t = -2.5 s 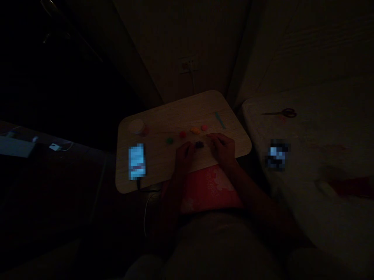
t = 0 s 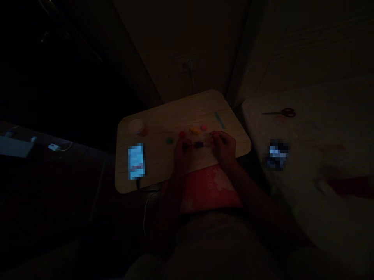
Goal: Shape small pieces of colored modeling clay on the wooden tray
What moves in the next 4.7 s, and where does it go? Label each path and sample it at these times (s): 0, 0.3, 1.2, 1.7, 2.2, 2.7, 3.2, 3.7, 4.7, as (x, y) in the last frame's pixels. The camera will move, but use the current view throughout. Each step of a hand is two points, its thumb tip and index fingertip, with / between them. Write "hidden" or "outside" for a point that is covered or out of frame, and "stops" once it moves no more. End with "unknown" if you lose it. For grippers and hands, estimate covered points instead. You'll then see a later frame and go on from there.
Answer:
left hand: (191, 145)/(189, 146) (193, 144)/(193, 143) (197, 145)/(195, 142) (196, 144)/(193, 141) (195, 144)/(192, 142) (195, 144)/(191, 142) (199, 147)/(195, 144) stops
right hand: (213, 134)/(210, 135) (213, 135)/(212, 135) (211, 135)/(210, 135) (210, 136)/(209, 136) (212, 134)/(211, 140) (206, 140)/(206, 139) (204, 143)/(204, 141) (201, 145)/(202, 142) (200, 147)/(200, 143)

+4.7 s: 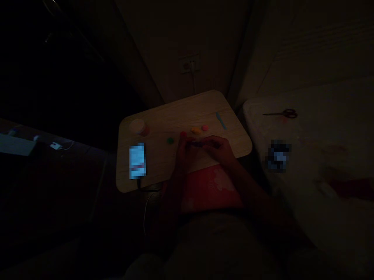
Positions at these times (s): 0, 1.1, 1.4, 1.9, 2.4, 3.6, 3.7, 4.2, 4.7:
left hand: (198, 146)/(195, 142) (200, 147)/(195, 144) (199, 147)/(196, 145) (200, 146)/(198, 144) (187, 142)/(186, 140) (202, 147)/(200, 147) (202, 147)/(201, 148) (201, 147)/(202, 150) (193, 143)/(194, 150)
right hand: (201, 148)/(201, 143) (202, 146)/(202, 144) (202, 147)/(202, 146) (202, 149)/(199, 141) (200, 148)/(196, 143) (200, 149)/(198, 147) (200, 149)/(198, 148) (200, 149)/(199, 150) (208, 140)/(206, 142)

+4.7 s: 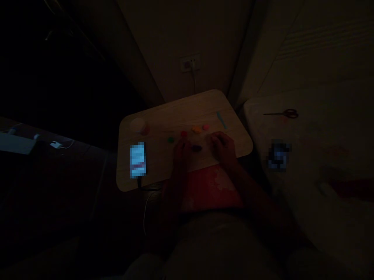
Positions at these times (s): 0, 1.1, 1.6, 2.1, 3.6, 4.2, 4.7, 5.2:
left hand: (193, 142)/(194, 149) (189, 139)/(191, 147) (189, 139)/(191, 147) (192, 142)/(190, 141) (189, 145)/(189, 141) (197, 150)/(194, 143) (198, 146)/(193, 140) (199, 146)/(192, 141)

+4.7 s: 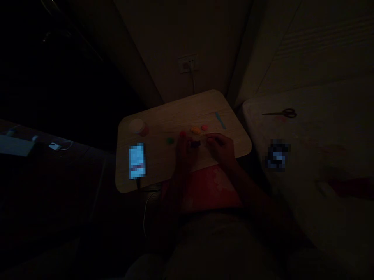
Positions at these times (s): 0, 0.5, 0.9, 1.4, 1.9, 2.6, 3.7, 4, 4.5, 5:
left hand: (197, 146)/(192, 141) (198, 146)/(191, 142) (200, 147)/(196, 144) (200, 147)/(198, 146) (195, 144)/(193, 142) stops
right hand: (207, 139)/(206, 136) (203, 144)/(203, 143) (201, 147)/(201, 144) (202, 145)/(203, 142) (207, 139)/(205, 136) (213, 135)/(214, 142) (215, 133)/(214, 144) (217, 133)/(216, 145) (211, 135)/(209, 139) (210, 137)/(211, 146)

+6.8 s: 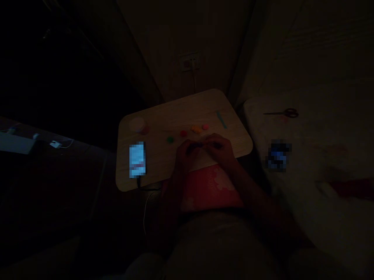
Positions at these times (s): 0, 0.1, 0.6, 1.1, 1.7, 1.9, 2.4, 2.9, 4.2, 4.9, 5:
left hand: (199, 148)/(197, 148) (199, 148)/(197, 148) (198, 148)/(196, 147) (198, 147)/(198, 145) (198, 146)/(196, 141) (189, 142)/(187, 141) (198, 144)/(195, 140) (202, 148)/(199, 147) (201, 148)/(201, 149) (200, 145)/(199, 149) (198, 144)/(196, 150)

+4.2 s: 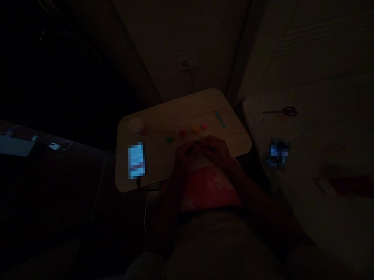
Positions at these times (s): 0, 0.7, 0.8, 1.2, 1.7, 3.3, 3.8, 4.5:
left hand: (200, 147)/(200, 149) (199, 145)/(198, 149) (197, 144)/(196, 149) (191, 140)/(191, 148) (190, 140)/(191, 147) (191, 141)/(192, 144) (191, 142)/(192, 143) (186, 144)/(190, 142)
right hand: (198, 149)/(196, 148) (201, 146)/(199, 147) (205, 142)/(204, 144) (209, 138)/(204, 138) (207, 140)/(209, 146) unknown

